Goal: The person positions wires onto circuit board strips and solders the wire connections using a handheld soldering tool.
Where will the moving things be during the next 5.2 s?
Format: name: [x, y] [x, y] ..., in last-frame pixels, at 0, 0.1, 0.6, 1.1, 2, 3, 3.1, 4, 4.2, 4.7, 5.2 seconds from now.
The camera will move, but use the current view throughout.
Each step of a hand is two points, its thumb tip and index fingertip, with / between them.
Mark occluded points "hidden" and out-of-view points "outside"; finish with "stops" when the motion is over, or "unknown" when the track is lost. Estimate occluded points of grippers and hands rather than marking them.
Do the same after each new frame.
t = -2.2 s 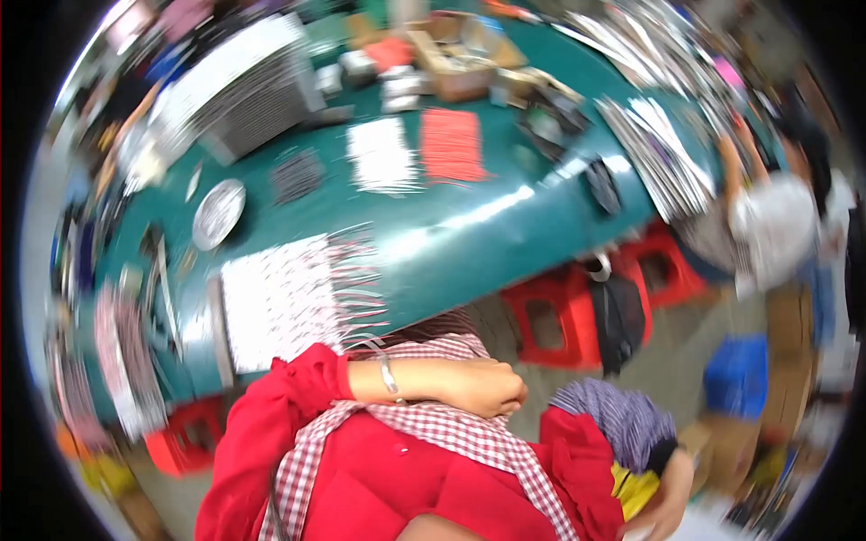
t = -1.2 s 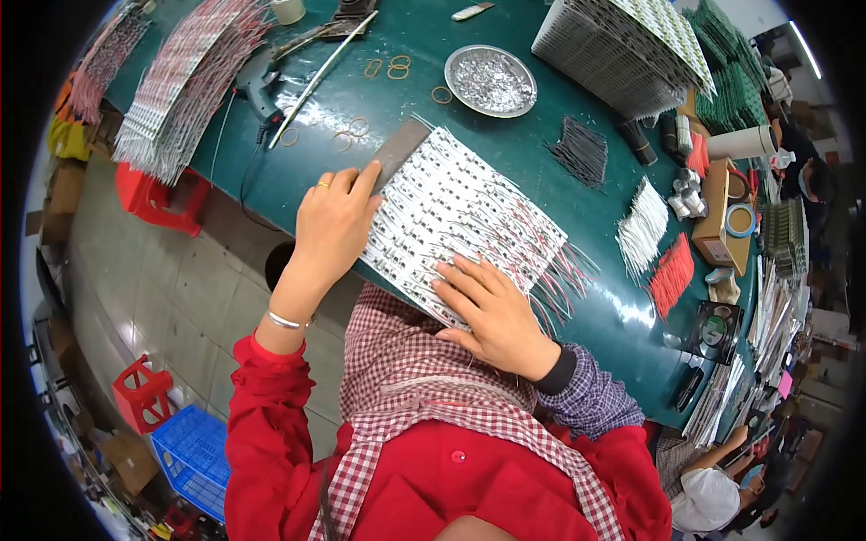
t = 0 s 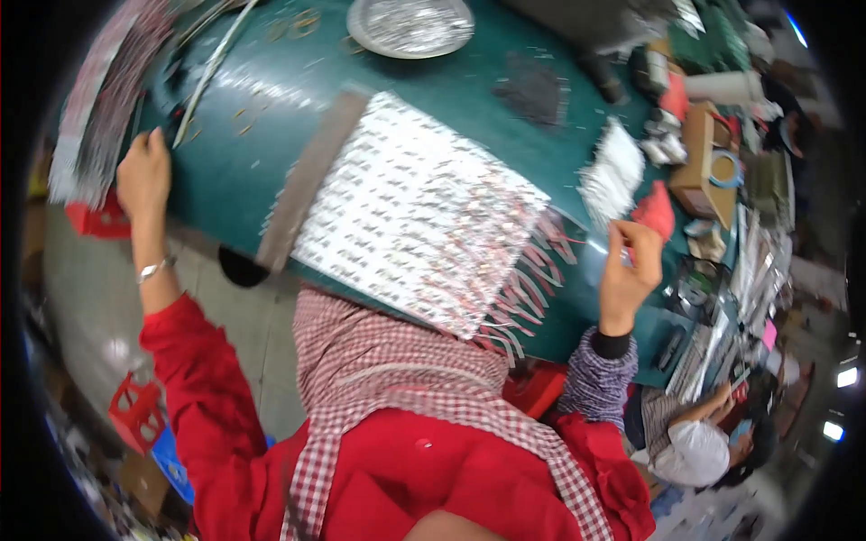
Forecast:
dark green soldering gun: [168, 84] [168, 84] [162, 62] [95, 174] [192, 353] [293, 366] [295, 366] [287, 374] [289, 375] [300, 377] [305, 375]
short black wire: hidden hidden hidden hidden [556, 102] [401, 261] [401, 261] [398, 261] [397, 261] stops
left hand: [156, 128]/[148, 134] [153, 127]/[144, 137] [174, 86]/[157, 111] [133, 162]/[136, 163] [239, 354]/[229, 311] [325, 375]/[312, 357] [328, 375]/[315, 357] [323, 380]/[313, 360] [322, 380]/[312, 360] [331, 384]/[320, 365] [334, 382]/[323, 365]
right hand: [616, 231]/[618, 226] [615, 228]/[620, 225] [542, 146]/[539, 129] [536, 116]/[540, 110] [563, 103]/[565, 98] [430, 271]/[412, 259] [430, 270]/[411, 258] [431, 269]/[410, 257] [429, 270]/[410, 257] [423, 276]/[410, 267] [424, 275]/[412, 267]

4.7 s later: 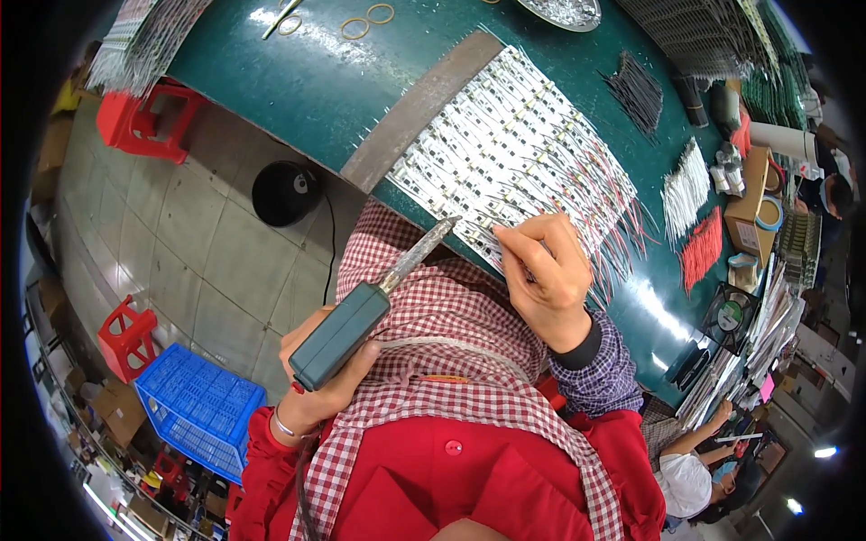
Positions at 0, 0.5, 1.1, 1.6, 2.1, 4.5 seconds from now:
dark green soldering gun: [344, 331] [349, 330] [345, 334] [333, 339] [190, 273] [334, 199]
left hand: [373, 345]/[365, 321] [377, 344]/[368, 322] [371, 347]/[366, 326] [362, 352]/[356, 329] [219, 277]/[206, 247] [374, 226]/[367, 177]
right hand: [507, 243]/[504, 228] [507, 242]/[504, 229] [506, 244]/[502, 230] [503, 244]/[499, 230] [561, 246]/[569, 235] [667, 173]/[665, 168]

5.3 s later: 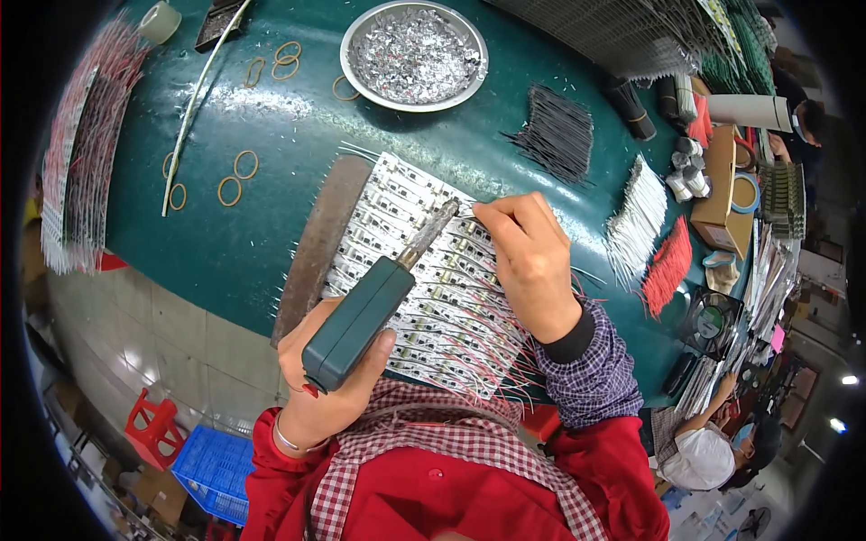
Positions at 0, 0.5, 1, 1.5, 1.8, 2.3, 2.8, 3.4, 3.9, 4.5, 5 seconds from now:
dark green soldering gun: [363, 318] [369, 318] [354, 332] [322, 326] [328, 328] [351, 333] [356, 330] [327, 343] [338, 351] [347, 345] [331, 353]
small bunch of white wires: [474, 206] [471, 207] [472, 205] [499, 215] [520, 238] [462, 222] [463, 222] [478, 226] [457, 239] stops
left hand: [386, 335]/[373, 310] [391, 334]/[375, 312] [384, 345]/[370, 323] [368, 352]/[352, 335] [364, 354]/[345, 327] [373, 356]/[362, 332] [372, 355]/[364, 336] [359, 363]/[347, 337] [359, 368]/[354, 345] [363, 367]/[356, 348] [357, 373]/[347, 345]
right hand: [495, 229]/[483, 209] [497, 237]/[482, 209] [496, 239]/[482, 208] [525, 250]/[511, 223] [545, 259]/[536, 236] [487, 245]/[475, 226] [490, 248]/[474, 224] [496, 251]/[485, 229] [479, 260]/[467, 241] stops

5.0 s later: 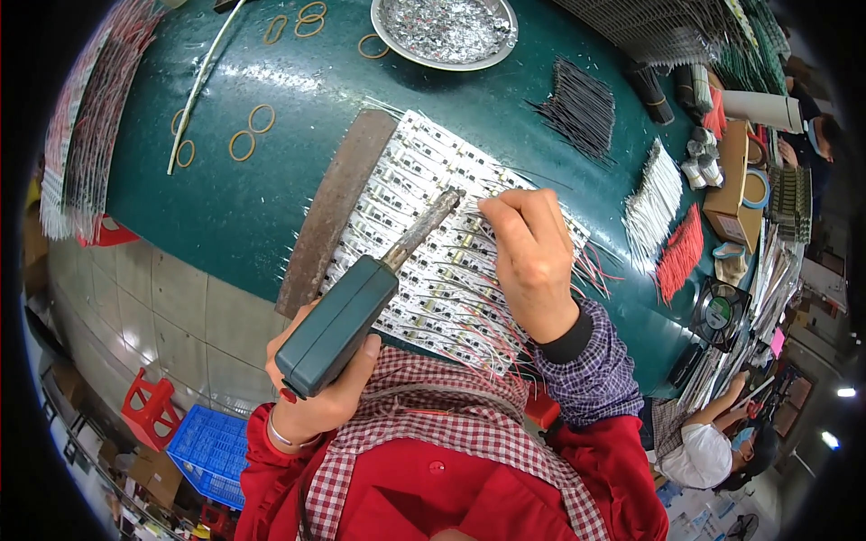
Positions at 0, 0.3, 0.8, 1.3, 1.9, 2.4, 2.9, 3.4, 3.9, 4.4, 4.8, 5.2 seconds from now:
dark green soldering gun: [341, 321] [339, 332] [351, 330] [333, 336] [333, 349] [344, 344] [338, 347] [326, 356] [325, 362] [338, 357] [325, 364] [339, 354]
small bunch of white wires: [478, 202] [467, 220] [467, 218] [467, 219] [460, 237] [460, 234] [458, 233] [459, 234] [454, 251] stops
left hand: [367, 343]/[358, 312] [362, 352]/[355, 326] [368, 351]/[361, 331] [361, 354]/[353, 332] [356, 366]/[349, 339] [361, 365]/[351, 341] [359, 365]/[350, 342] [355, 372]/[346, 348] [352, 378]/[341, 356] [357, 376]/[351, 357] [351, 379]/[343, 359] [358, 373]/[351, 352]
right hand: [502, 229]/[491, 205] [495, 248]/[481, 222] [494, 246]/[480, 221] [495, 248]/[480, 222] [491, 265]/[472, 238] [490, 262]/[471, 236] [488, 260]/[470, 235] [488, 261]/[470, 236] [485, 276]/[466, 252] stops

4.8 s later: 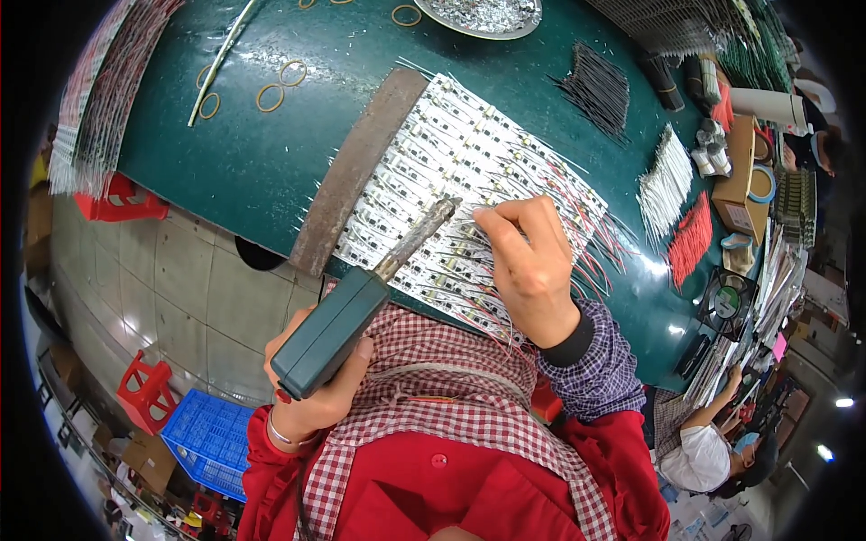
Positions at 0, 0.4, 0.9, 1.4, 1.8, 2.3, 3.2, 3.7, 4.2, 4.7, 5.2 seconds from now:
dark green soldering gun: [334, 327] [350, 317] [331, 328] [331, 337] [343, 336] [336, 339] [340, 349] [324, 355] [322, 359] [332, 358] [321, 364]
small bunch of white wires: [472, 211] [474, 211] [475, 210] [470, 227] [467, 226] [465, 225] [457, 238] [458, 237] [453, 252] stops
left hand: [360, 346]/[354, 322] [369, 338]/[363, 314] [362, 345]/[354, 325] [357, 354]/[348, 330] [362, 352]/[357, 330] [362, 357]/[355, 335] [357, 363]/[351, 343] [352, 369]/[344, 348] [348, 374]/[340, 352] [352, 373]/[345, 352] [346, 377]/[339, 359]
right hand: [503, 241]/[484, 212] [503, 239]/[486, 213] [504, 239]/[487, 213] [499, 250]/[483, 227] [491, 248]/[477, 228] [491, 249]/[477, 227] [486, 259]/[470, 240] [486, 261]/[470, 240] [486, 274]/[466, 254] [478, 275]/[458, 257] [482, 274]/[459, 256]

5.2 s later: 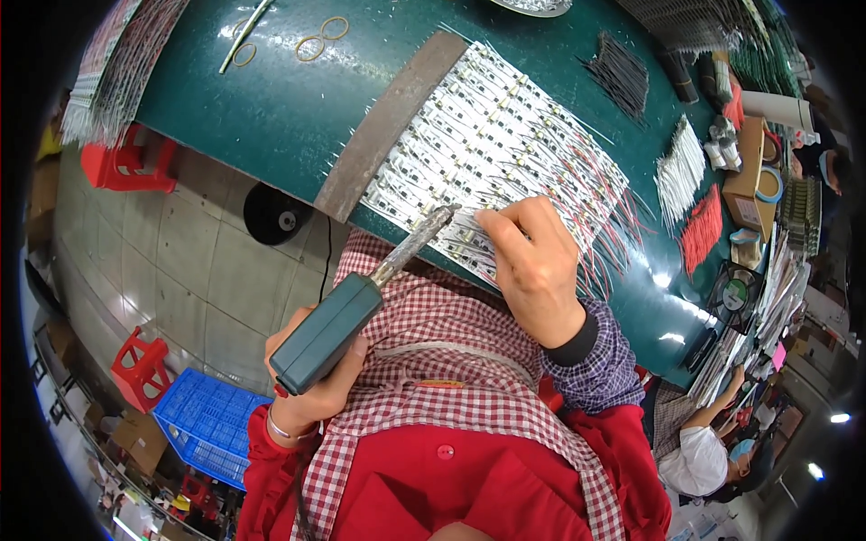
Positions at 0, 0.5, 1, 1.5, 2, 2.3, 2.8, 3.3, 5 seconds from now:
dark green soldering gun: [330, 329] [330, 336] [336, 335] [129, 366] [39, 321] [176, 291] [297, 325] [331, 338] [296, 277]
single white wire: hidden hidden hidden hidden [651, 196] [653, 189] [465, 252] [452, 237] hidden
left hand: [356, 345]/[351, 324] [353, 350]/[348, 327] [356, 353]/[351, 331] [191, 338]/[167, 315] [96, 346]/[77, 322] [225, 319]/[191, 272] [337, 350]/[319, 315] [360, 357]/[350, 337] [331, 297]/[316, 264]
right hand: [506, 241]/[486, 218] [494, 249]/[483, 234] [489, 246]/[482, 234] [483, 248]/[473, 233] [652, 199]/[656, 200] [658, 193]/[662, 194] [479, 252]/[481, 244] [465, 243]/[470, 239] [694, 228]/[699, 224]

